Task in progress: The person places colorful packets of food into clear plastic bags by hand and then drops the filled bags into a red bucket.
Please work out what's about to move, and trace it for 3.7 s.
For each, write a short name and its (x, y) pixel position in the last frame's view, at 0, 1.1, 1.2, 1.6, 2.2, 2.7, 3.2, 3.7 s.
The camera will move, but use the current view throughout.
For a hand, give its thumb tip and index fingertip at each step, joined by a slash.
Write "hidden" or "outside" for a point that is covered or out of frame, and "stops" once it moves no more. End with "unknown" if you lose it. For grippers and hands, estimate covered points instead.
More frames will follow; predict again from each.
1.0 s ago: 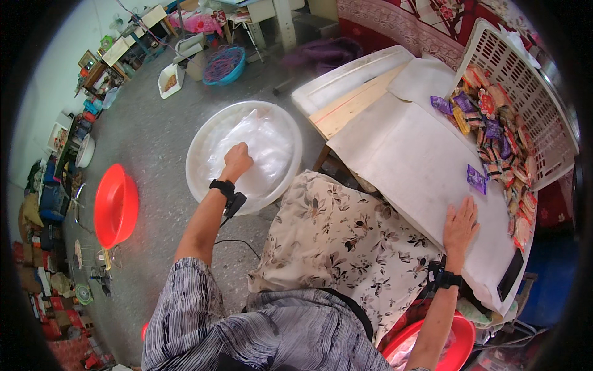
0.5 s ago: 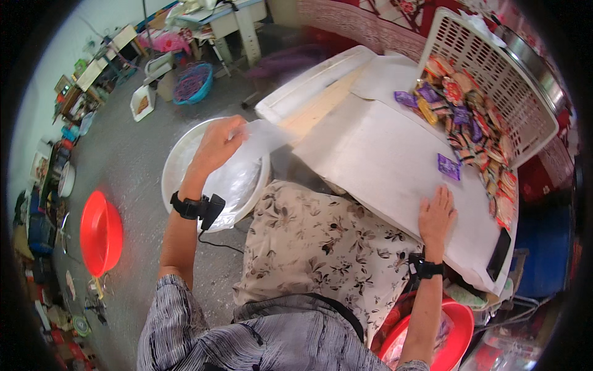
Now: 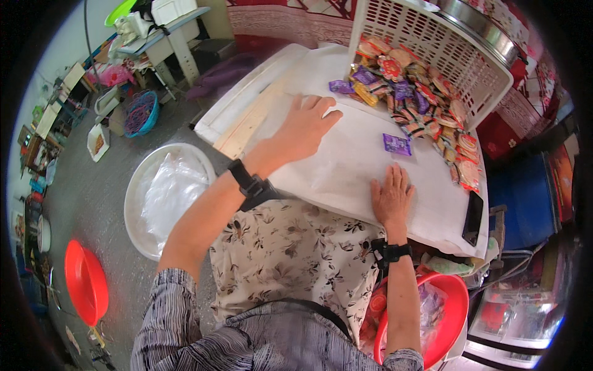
clear plastic bag: (310, 150) (333, 147) (334, 146) (339, 149) (340, 154) stops
purple food packet: (397, 145) (397, 145) (397, 145) (397, 145) (397, 145) (398, 148) (400, 171) (365, 193)
left hand: (322, 128)/(328, 122) (345, 170)/(342, 170) (345, 170)/(342, 170) (343, 170)/(341, 168) (337, 182)/(336, 177) (337, 188)/(337, 182) stops
right hand: (376, 184)/(391, 168) (378, 182)/(385, 172) (368, 175)/(374, 168) (370, 167)/(374, 164) (378, 178)/(377, 173) (401, 160)/(399, 141) (410, 175)/(407, 174) (377, 192)/(376, 196)

